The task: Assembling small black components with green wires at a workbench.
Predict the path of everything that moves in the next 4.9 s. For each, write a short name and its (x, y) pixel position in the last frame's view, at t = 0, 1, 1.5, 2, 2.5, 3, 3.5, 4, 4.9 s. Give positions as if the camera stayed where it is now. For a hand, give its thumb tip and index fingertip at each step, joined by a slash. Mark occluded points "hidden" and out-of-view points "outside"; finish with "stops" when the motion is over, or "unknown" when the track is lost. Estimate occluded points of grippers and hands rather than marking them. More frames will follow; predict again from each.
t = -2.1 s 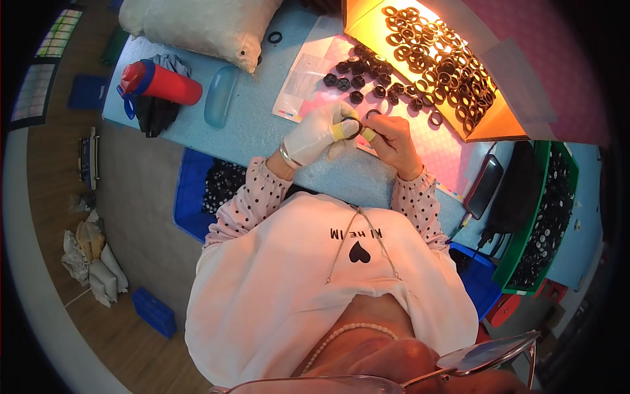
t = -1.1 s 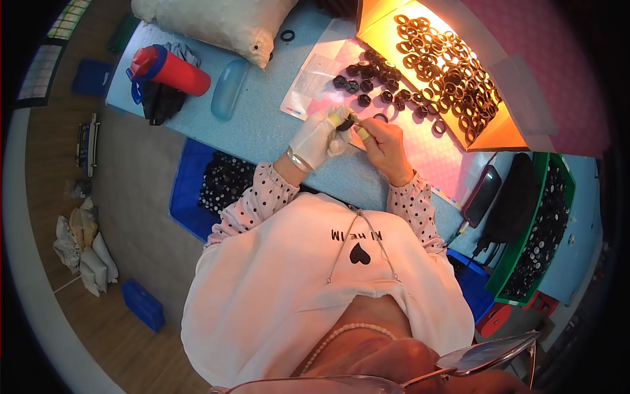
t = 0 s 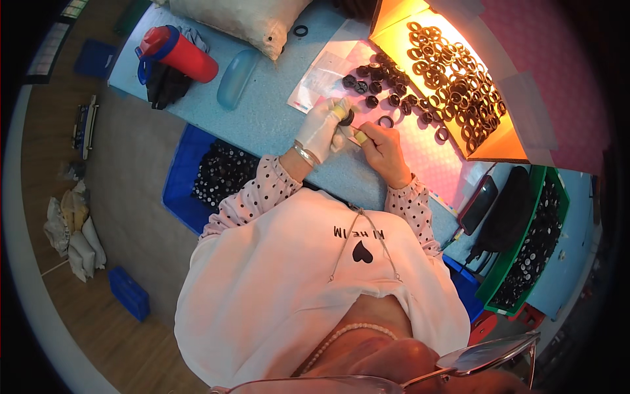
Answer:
black round component assembly: (346, 117) (344, 129) (347, 133) (269, 154) hidden hidden hidden hidden hidden
thin metal pick tool: (353, 129) hidden hidden hidden hidden hidden hidden hidden (410, 110)
black plastic ring: hidden hidden hidden hidden hidden hidden (406, 70) (377, 103) (378, 113)
round black component with silver face: hidden hidden hidden hidden hidden (419, 113) (413, 114) (395, 109) (383, 118)
left hand: (344, 98)/(355, 116) (349, 135)/(345, 118) (358, 140)/(355, 116) (282, 159)/(285, 156) (313, 78)/(314, 70) (428, 51)/(427, 45) (405, 68)/(410, 66) (378, 105)/(379, 91) (371, 118)/(381, 100)
right hand: (357, 135)/(360, 138) (359, 133)/(356, 126) (359, 135)/(355, 132) (378, 126)/(380, 119) (394, 117)/(402, 108) (416, 122)/(419, 112) (410, 117)/(415, 105) (397, 114)/(399, 104) (387, 121)/(392, 116)

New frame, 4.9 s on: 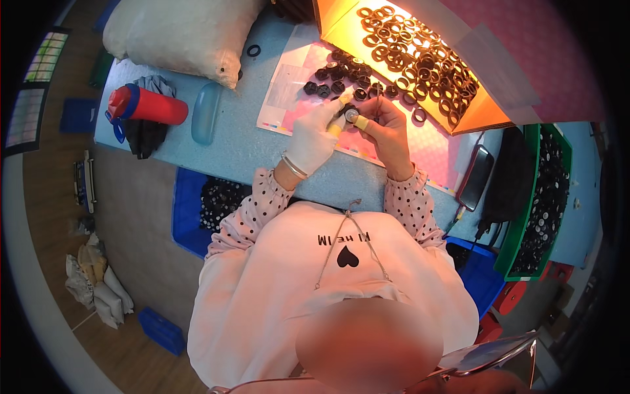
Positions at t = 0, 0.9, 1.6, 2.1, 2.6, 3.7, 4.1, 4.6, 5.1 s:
thin metal pick tool: (378, 101) (375, 106) (370, 112) (373, 107) hidden (341, 122) (340, 130) (338, 140) (337, 151)
black plastic ring: (346, 112) (333, 116) (338, 128) (342, 118) (340, 119) (326, 121) (334, 125) (335, 136) (320, 145)
round black component with silver face: (352, 116) (349, 123) (345, 131) (348, 122) (344, 121) (325, 121) (332, 125) (333, 134) (320, 145)
left hand: (341, 119)/(346, 98) (332, 117)/(342, 103) (336, 119)/(343, 106) (336, 129)/(341, 107) (343, 130)/(340, 107) (332, 126)/(336, 107) (338, 132)/(345, 116) (343, 141)/(351, 127) (325, 153)/(330, 140)
right hand: (357, 119)/(361, 113) (355, 126)/(360, 121) (350, 135)/(355, 127) (353, 124)/(360, 121) (350, 123)/(356, 122) (349, 129)/(340, 125) (355, 133)/(346, 132) (352, 148)/(349, 151) (350, 150)/(346, 145)

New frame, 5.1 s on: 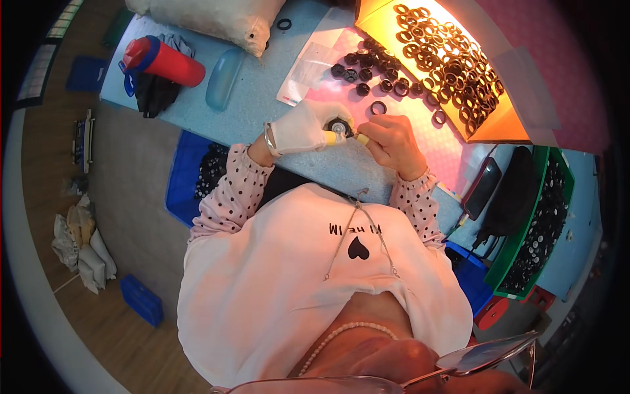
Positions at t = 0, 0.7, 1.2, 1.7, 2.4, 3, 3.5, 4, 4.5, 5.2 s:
thin metal pick tool: (354, 137) (348, 127) (344, 121) (341, 128) hidden hidden hidden hidden hidden hidden
left hand: (343, 136)/(350, 125) (339, 118)/(343, 131) (326, 107)/(338, 125) (330, 105)/(340, 121) (333, 110)/(342, 112) (213, 191)/(213, 191) (381, 50)/(380, 47) (443, 65)/(440, 57) (445, 61)/(441, 56) (430, 60)/(426, 54)
right hand: (368, 138)/(364, 133) (350, 141)/(347, 135) (354, 132)/(350, 128) (349, 134)/(347, 131) (346, 125)/(347, 110) (380, 112)/(381, 100) (382, 103)/(378, 92) (379, 106)/(378, 95) (378, 109)/(378, 95) (416, 85)/(430, 72)

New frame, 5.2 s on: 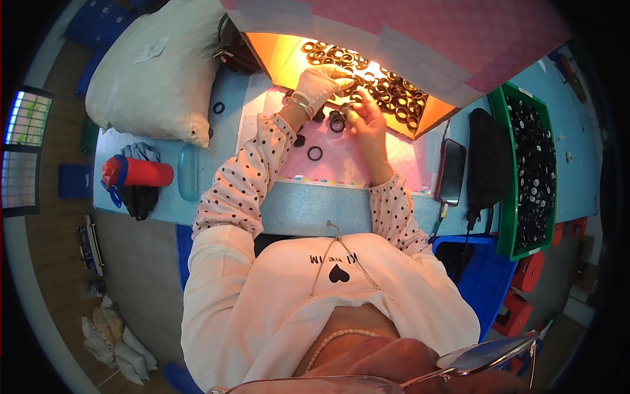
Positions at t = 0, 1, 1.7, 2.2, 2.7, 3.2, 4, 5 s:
thin metal pick tool: hidden hidden hidden (329, 121) (335, 130) (326, 131) (311, 152) (314, 169)
black plastic ring: (346, 86) (316, 134) (311, 145) (310, 141) (313, 148) (307, 152) (295, 154) (301, 164)
round black component with silver face: (348, 107) (323, 137) (317, 145) (316, 146) (316, 147) (309, 152) (293, 155) (299, 164)
left hand: (351, 83)/(348, 79) (314, 139)/(314, 123) (306, 138)/(310, 127) (308, 148)/(307, 130) (320, 156)/(312, 139) (318, 154)/(308, 140) (301, 157)/(306, 141) (307, 168)/(309, 158)
right hand: (348, 113)/(357, 93) (327, 137)/(326, 134) (324, 142)/(324, 140) (320, 144)/(323, 143) (321, 146)/(322, 144) (318, 147)/(316, 150) (319, 158)/(313, 158) (319, 170)/(317, 171)

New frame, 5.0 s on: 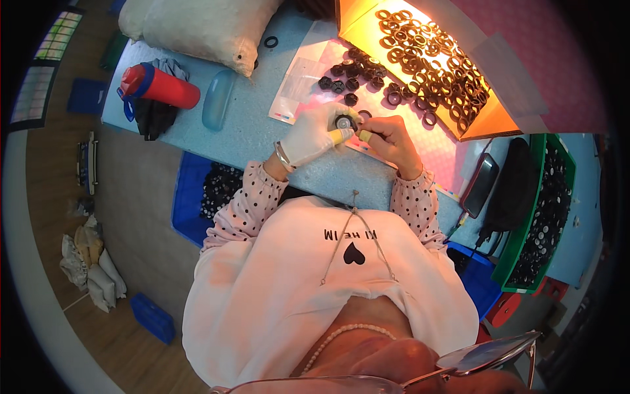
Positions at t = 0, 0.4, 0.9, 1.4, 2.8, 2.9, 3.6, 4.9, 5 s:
thin metal pick tool: (356, 133) hidden hidden hidden (341, 129) hidden hidden hidden hidden
black plastic ring: (345, 123) (346, 129) (337, 121) (337, 120) (333, 122) (333, 123) (332, 122) hidden hidden
left hand: (351, 130)/(355, 120) (347, 123)/(352, 130) (333, 105)/(345, 121) (332, 103)/(349, 118) (329, 110)/(345, 122) (328, 111)/(344, 124) (319, 108)/(336, 122) (394, 31)/(390, 21) (416, 30)/(411, 20)
right hand: (361, 135)/(358, 135) (357, 136)/(357, 137) (350, 129)/(351, 132) (350, 131)/(348, 130) (345, 132)/(347, 136) (347, 129)/(351, 135) (346, 125)/(345, 114) (352, 119)/(350, 108) (348, 127)/(342, 114)

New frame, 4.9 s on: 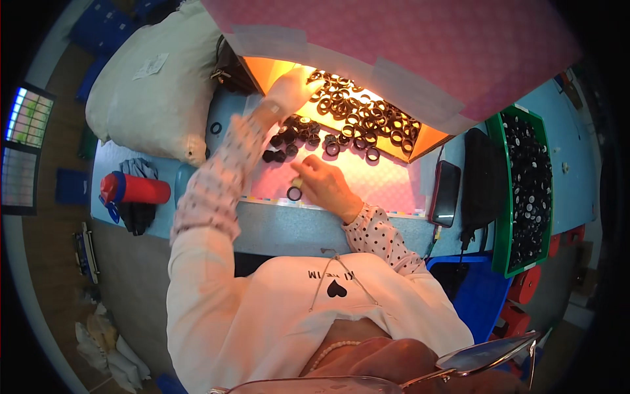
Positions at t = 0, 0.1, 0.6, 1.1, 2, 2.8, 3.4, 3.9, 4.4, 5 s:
black plastic ring: hidden hidden hidden hidden (299, 168) (301, 170) (304, 175) (303, 181) stops
round black component with silver face: hidden hidden hidden (308, 167) (309, 167) (308, 172) (307, 175) (304, 184) stops
left hand: (318, 83)/(314, 73) (341, 70)/(336, 62) (349, 75)/(343, 68) (346, 83)/(344, 83) (292, 164)/(302, 162) (300, 178)/(298, 158) (319, 182)/(309, 165) (314, 190)/(306, 170) (298, 189)/(303, 169) (299, 187)/(300, 172)
right hand: (303, 181)/(296, 171) (301, 188)/(292, 179) (304, 188)/(297, 181) (308, 174)/(302, 162) (312, 166)/(309, 164) (312, 170)/(313, 171) (311, 172)/(316, 175) (307, 184)/(312, 183) (309, 184)/(314, 183) (311, 180)/(315, 181)

